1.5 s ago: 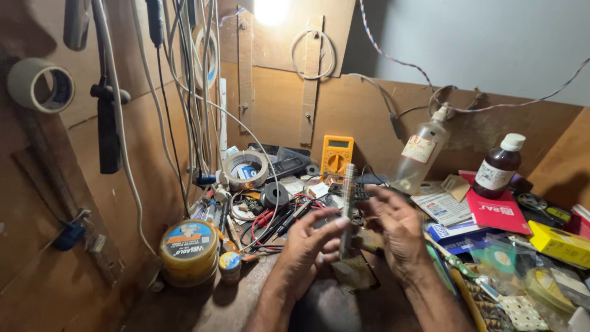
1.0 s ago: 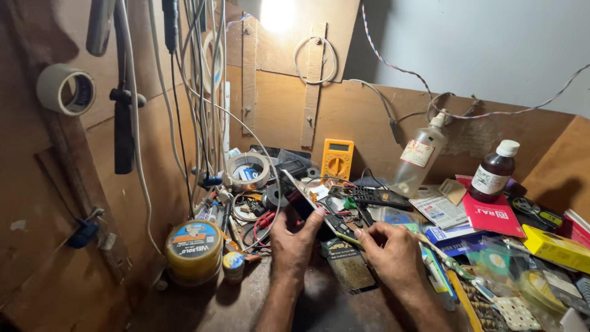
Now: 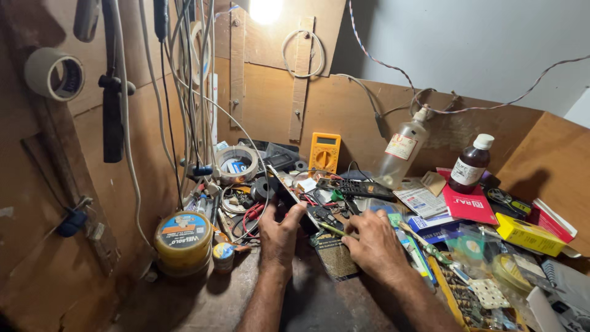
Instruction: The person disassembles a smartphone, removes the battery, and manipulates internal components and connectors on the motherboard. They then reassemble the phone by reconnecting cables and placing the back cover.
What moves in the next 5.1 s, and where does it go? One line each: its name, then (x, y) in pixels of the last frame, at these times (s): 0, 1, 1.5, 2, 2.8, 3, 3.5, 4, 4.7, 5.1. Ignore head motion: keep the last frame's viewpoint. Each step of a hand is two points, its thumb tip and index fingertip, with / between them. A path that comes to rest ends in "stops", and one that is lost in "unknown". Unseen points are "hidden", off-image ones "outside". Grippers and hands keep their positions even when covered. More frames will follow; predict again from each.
thin yellow-green screwdriver: (335, 231) (346, 226) (354, 222) stops
left hand: (301, 205)/(293, 191) (296, 202)/(292, 196) (300, 204)/(295, 194) (299, 204)/(295, 195) (291, 199)/(288, 194) (290, 200)/(287, 193) (295, 202)/(292, 197) (303, 205)/(298, 193) stops
right hand: (344, 241)/(349, 233) (328, 225)/(336, 222) (376, 218)/(388, 215) (379, 225)/(397, 218) (327, 248)/(329, 243) (328, 241)/(325, 231) (324, 247)/(333, 240) (393, 225)/(403, 216) (373, 220)/(373, 216) (353, 228)/(357, 225)

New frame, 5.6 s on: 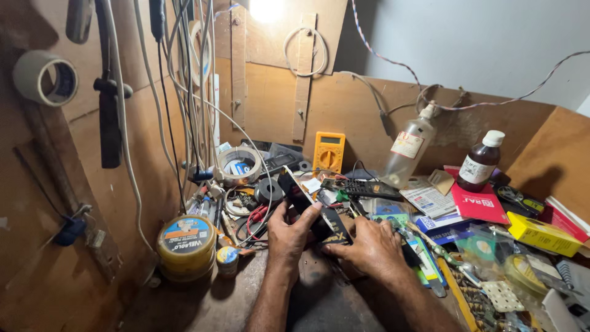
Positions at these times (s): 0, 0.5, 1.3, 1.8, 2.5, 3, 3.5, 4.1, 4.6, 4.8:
smartphone display and frame assembly: (305, 204) (301, 201) (300, 204) (303, 204) (322, 199) (326, 201) (325, 201) (327, 201) (302, 198) (302, 199)
black and gold Super X screen protector card: (338, 237) (340, 243) (362, 244) (386, 192) (417, 152) (421, 160) (416, 162) (415, 170) (373, 182) (362, 184)
left hand: (316, 208)/(308, 198) (320, 214)/(303, 193) (319, 208)/(301, 190) (324, 208)/(289, 189) (327, 225)/(299, 175) (329, 229)/(302, 175) (329, 229)/(303, 177) (331, 226)/(303, 174) (291, 196)/(307, 190) (282, 196)/(306, 187)
right hand: (325, 253)/(355, 232) (335, 251)/(359, 230) (366, 249)/(376, 252) (380, 216)/(379, 216) (367, 187)/(367, 184) (368, 189)/(367, 188) (366, 190)/(366, 190) (362, 196)/(361, 199) (347, 212)/(349, 214) (344, 215)/(346, 216)

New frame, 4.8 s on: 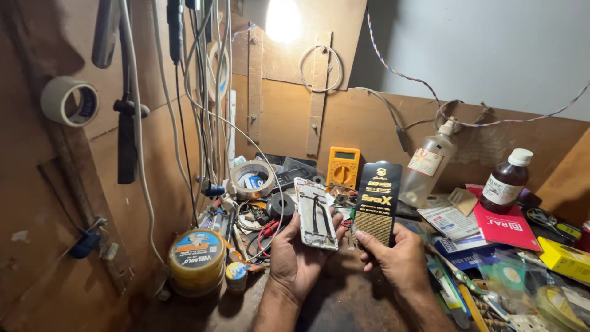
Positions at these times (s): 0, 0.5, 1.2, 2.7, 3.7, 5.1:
smartphone display and frame assembly: (315, 215) (317, 215) (312, 221) (317, 224) (318, 224) (323, 225)
black and gold Super X screen protector card: (376, 205) (374, 212) (409, 206) (386, 206) (384, 206) (378, 205)
left hand: (295, 212)/(320, 203) (296, 214)/(321, 203) (316, 222)/(307, 208) (312, 234)/(290, 211) (313, 233)/(297, 204) (317, 228)/(307, 199)
right hand: (359, 233)/(361, 233) (362, 234)/(364, 231) (370, 231)/(368, 229) (356, 238)/(356, 238) (356, 239)/(356, 236) (353, 235)/(352, 233)

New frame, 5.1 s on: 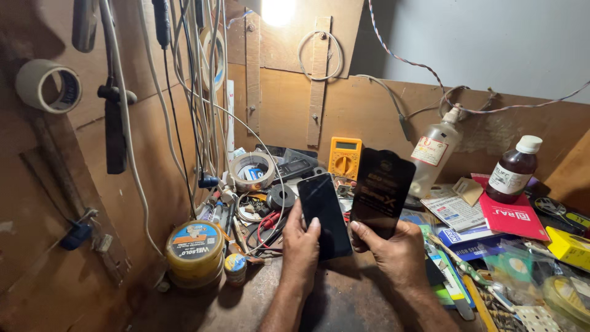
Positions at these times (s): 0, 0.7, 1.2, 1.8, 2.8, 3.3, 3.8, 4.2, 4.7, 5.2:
smartphone display and frame assembly: (324, 217) (330, 219) (329, 218) (327, 215) (331, 218) (315, 212) stops
black and gold Super X screen protector card: (380, 196) (382, 192) (386, 188) (384, 182) (387, 186) (392, 187) (376, 193) (375, 193) (371, 197) (376, 196)
left hand: (318, 220)/(308, 191) (325, 224)/(315, 191) (355, 233)/(317, 188) (356, 235)/(322, 192) (352, 238)/(337, 196) (332, 223)/(319, 199) (331, 220)/(315, 198) (331, 221)/(317, 199) (329, 219)/(312, 197) (331, 221)/(318, 200)
right hand: (354, 227)/(353, 225) (354, 220)/(355, 217) (357, 220)/(356, 218) (351, 217)/(352, 219) (354, 215)/(352, 213) (355, 225)/(356, 227) (344, 232)/(346, 224) (343, 233)/(343, 226) (343, 237)/(343, 229) (344, 233)/(342, 233)

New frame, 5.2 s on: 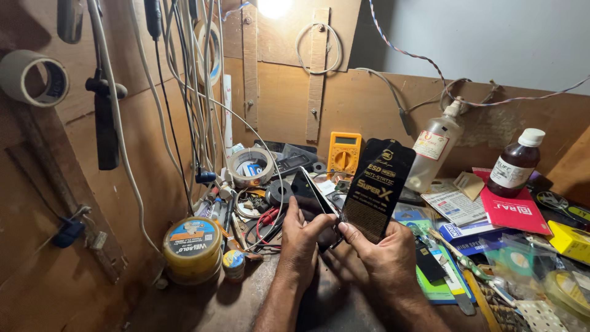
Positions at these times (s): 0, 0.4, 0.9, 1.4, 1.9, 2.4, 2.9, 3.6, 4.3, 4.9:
smartphone display and frame assembly: (315, 208) (317, 205) (318, 207) (321, 204) (328, 206) (322, 205) (319, 198) (323, 204) (326, 205) (325, 211)
black and gold Super X screen protector card: (377, 190) (412, 189) (386, 201) (380, 207) stops
left hand: (332, 215)/(318, 195) (323, 213)/(318, 196) (299, 201)/(326, 194) (299, 201)/(330, 188) (308, 201)/(338, 193) (306, 203)/(325, 194) (313, 206)/(321, 185) (297, 196)/(318, 188) (325, 206)/(312, 178) (324, 204)/(308, 181)
right hand: (344, 228)/(342, 228) (371, 211)/(375, 213) (377, 216)/(408, 196) (341, 230)/(343, 221) (334, 236)/(339, 231) (359, 217)/(353, 218) (328, 234)/(344, 213) (326, 235)/(361, 204) (341, 230)/(348, 206) (346, 229)/(347, 214)

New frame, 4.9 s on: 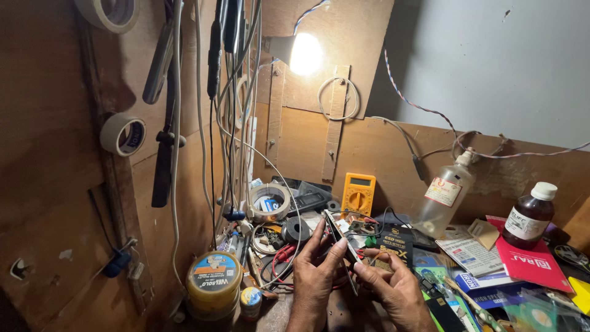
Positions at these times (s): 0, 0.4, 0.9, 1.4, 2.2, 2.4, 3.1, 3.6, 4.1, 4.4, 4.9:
right hand: (362, 269)/(363, 254) (363, 268)/(364, 255) (365, 268)/(365, 256) (365, 267)/(365, 257) (364, 266)/(363, 257) (363, 267)/(363, 256) (364, 269)/(362, 258) (365, 268)/(364, 260) (366, 269)/(365, 261) (365, 268)/(365, 261) (372, 262)/(364, 255)

